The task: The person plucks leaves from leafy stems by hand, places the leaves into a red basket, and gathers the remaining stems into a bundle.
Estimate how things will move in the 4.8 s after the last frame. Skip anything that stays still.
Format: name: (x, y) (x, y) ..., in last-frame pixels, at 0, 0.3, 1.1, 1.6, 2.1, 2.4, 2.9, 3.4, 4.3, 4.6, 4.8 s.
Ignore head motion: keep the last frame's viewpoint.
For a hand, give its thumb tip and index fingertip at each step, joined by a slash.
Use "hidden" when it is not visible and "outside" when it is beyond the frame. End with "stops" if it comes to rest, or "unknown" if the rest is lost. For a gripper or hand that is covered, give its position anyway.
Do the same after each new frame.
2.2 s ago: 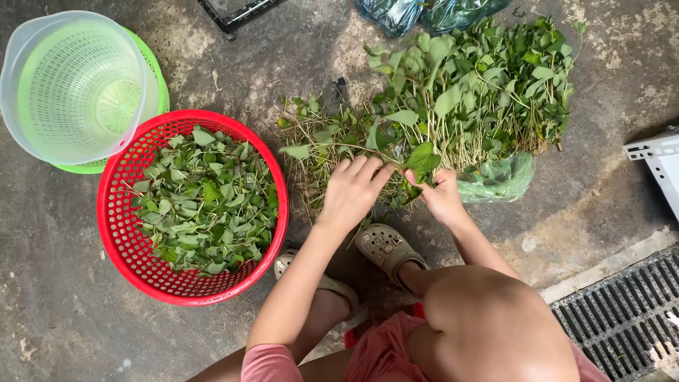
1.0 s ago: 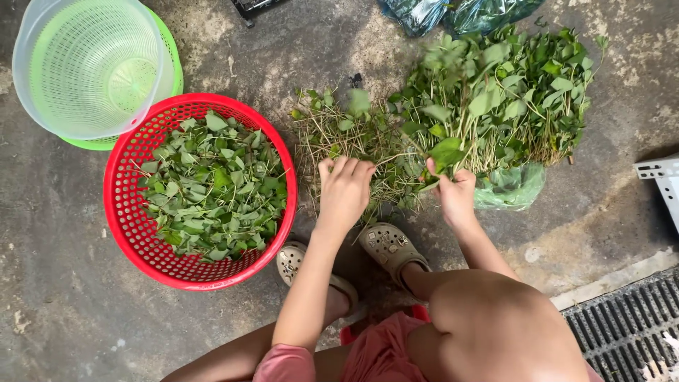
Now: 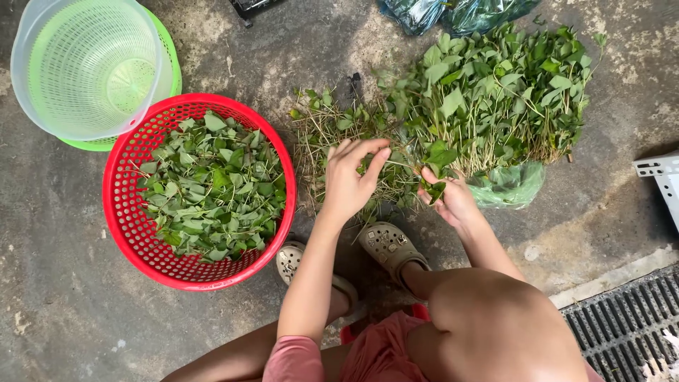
handful of leafy stems: (433, 155) (425, 155) (433, 153) (424, 157) (423, 157) (427, 156) (419, 159) (419, 160) (426, 159) stops
left hand: (389, 153)/(385, 141) (371, 149)/(367, 149) (369, 161)/(372, 159) (397, 168)/(392, 156) (379, 162)/(381, 161) (278, 165)/(246, 163) (382, 163)/(386, 160) (369, 151)/(371, 145) (401, 174)/(404, 175) (400, 165)/(405, 170) (400, 163)/(406, 166)
right hand: (425, 171)/(430, 178) (416, 180)/(415, 185) (423, 173)/(420, 177) (428, 167)/(420, 175) (419, 172)/(411, 178) (416, 176)/(410, 176) (407, 180)/(402, 181) (409, 181)/(402, 179) (412, 176)/(410, 180) (416, 175)/(412, 174) (417, 176)/(414, 173)

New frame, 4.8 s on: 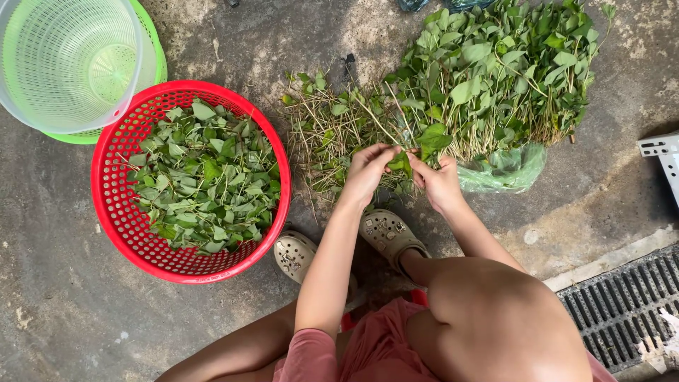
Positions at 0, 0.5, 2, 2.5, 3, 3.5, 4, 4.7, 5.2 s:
handful of leafy stems: (422, 143) (424, 140) (396, 138) (423, 130) (411, 138) (421, 134) (405, 135) (425, 125) (417, 134)
left hand: (395, 149)/(401, 153) (308, 143)/(315, 148) (340, 128)/(342, 119) (366, 118)/(375, 112) (401, 122)/(408, 115) (404, 178)/(399, 175) (293, 164)/(284, 159) (401, 159)/(394, 148) (394, 164)/(399, 153)
right hand: (412, 162)/(409, 159) (411, 158)/(406, 150) (402, 167)/(391, 160) (421, 154)/(411, 154) (408, 176)/(405, 172) (413, 165)/(413, 171) (407, 164)/(402, 166) (424, 152)/(420, 155) (414, 158)/(411, 163)

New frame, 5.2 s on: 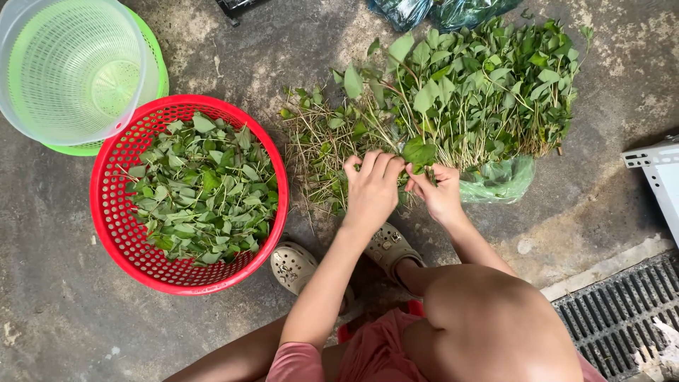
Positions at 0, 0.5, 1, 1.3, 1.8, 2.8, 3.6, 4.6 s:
handful of leafy stems: (413, 146) (415, 149) (408, 149) (414, 149) (404, 158) (453, 142) (427, 149) (421, 148)
left hand: (391, 174)/(396, 164) (382, 158)/(377, 149) (268, 156)/(246, 144) (368, 164)/(365, 157) (324, 153)/(324, 145) (213, 160)/(214, 154) (363, 152)/(366, 152) (403, 171)/(398, 155)
right hand: (410, 169)/(407, 174) (415, 174)/(410, 178) (411, 177)/(407, 178) (418, 172)/(413, 171) (411, 181)/(410, 189) (449, 162)/(442, 166) (425, 163)/(408, 170) (414, 175)/(407, 178)

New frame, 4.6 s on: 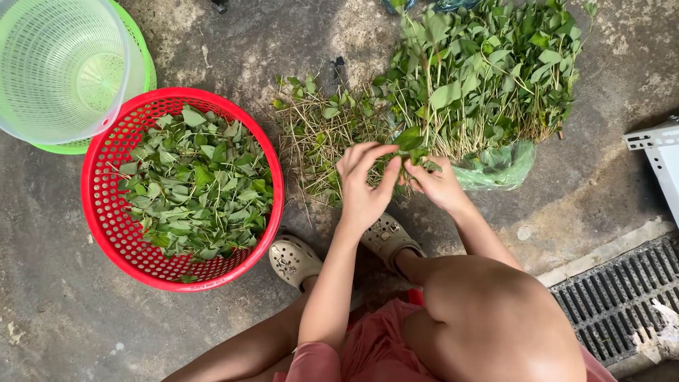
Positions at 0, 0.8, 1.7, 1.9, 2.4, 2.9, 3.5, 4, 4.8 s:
handful of leafy stems: (416, 138) (410, 138) (449, 136) (439, 139) (394, 165) (410, 161) (420, 148) (394, 170) (399, 182)
left hand: (397, 163)/(392, 147) (387, 137)/(381, 129) (358, 155)/(357, 150) (357, 154)/(355, 145) (226, 148)/(218, 140) (382, 150)/(382, 140) (348, 161)/(352, 160) (290, 147)/(288, 136) (267, 123)/(272, 126)
right hand: (409, 166)/(402, 169) (417, 160)/(417, 177) (455, 147)/(452, 168) (443, 156)/(438, 165) (407, 182)/(403, 192) (421, 180)/(420, 188) (422, 159)/(413, 164) (401, 184)/(408, 192) (422, 189)/(412, 178)

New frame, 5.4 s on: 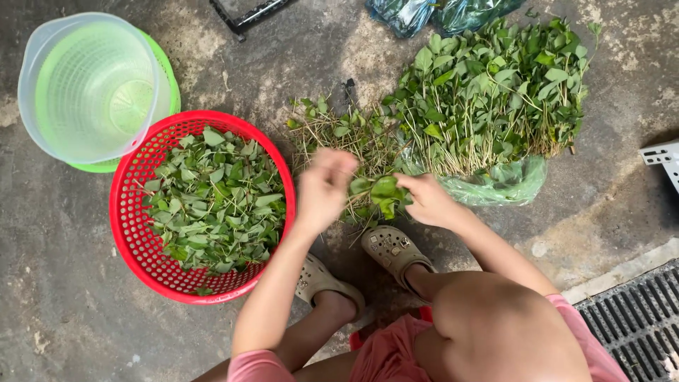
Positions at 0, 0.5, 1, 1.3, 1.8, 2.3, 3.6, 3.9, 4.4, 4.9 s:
handful of leafy stems: (384, 192) (395, 168) (395, 174) (392, 165) (391, 161) (382, 173) (385, 177) (386, 175) (378, 173) (382, 189)
left hand: (343, 170)/(351, 160) (297, 185)/(286, 172) (382, 196)/(383, 184) (410, 185)/(398, 180) (345, 184)/(350, 184) (372, 183)/(363, 172) (374, 194)/(375, 188) (372, 198)/(371, 194) (371, 176)/(371, 173) (227, 179)/(210, 182)
right hand: (404, 192)/(390, 191) (400, 166)/(395, 173) (404, 161)/(392, 162) (386, 185)/(382, 169) (390, 175)/(384, 169) (388, 189)/(381, 177) (394, 184)/(385, 174) (392, 175)/(387, 176) (383, 180)/(382, 183) (382, 173)/(365, 174)

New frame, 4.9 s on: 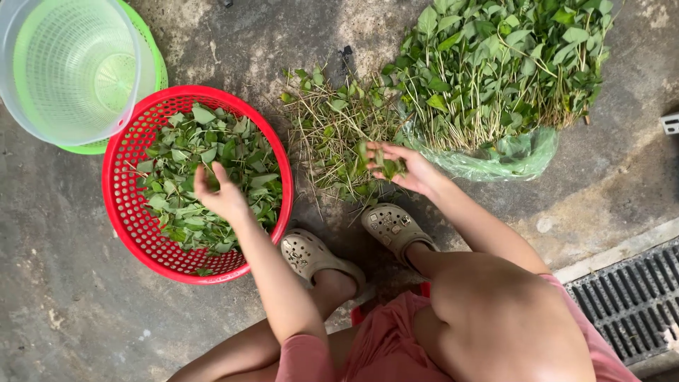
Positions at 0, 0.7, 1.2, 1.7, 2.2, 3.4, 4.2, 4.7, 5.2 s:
left hand: (214, 159)/(197, 163) (381, 170)/(378, 165) (374, 174)/(365, 159) (417, 163)/(426, 151) (387, 144)/(384, 130) (272, 145)/(255, 149) (371, 150)/(370, 142) (362, 157)/(362, 151) (229, 162)/(224, 162)
right hand: (381, 146)/(363, 146) (395, 148)/(376, 141) (388, 173)/(385, 164) (456, 135)/(455, 125) (432, 144)/(432, 142) (411, 121)/(406, 123) (386, 152)/(379, 151) (373, 162)/(366, 162) (374, 136)/(376, 131)

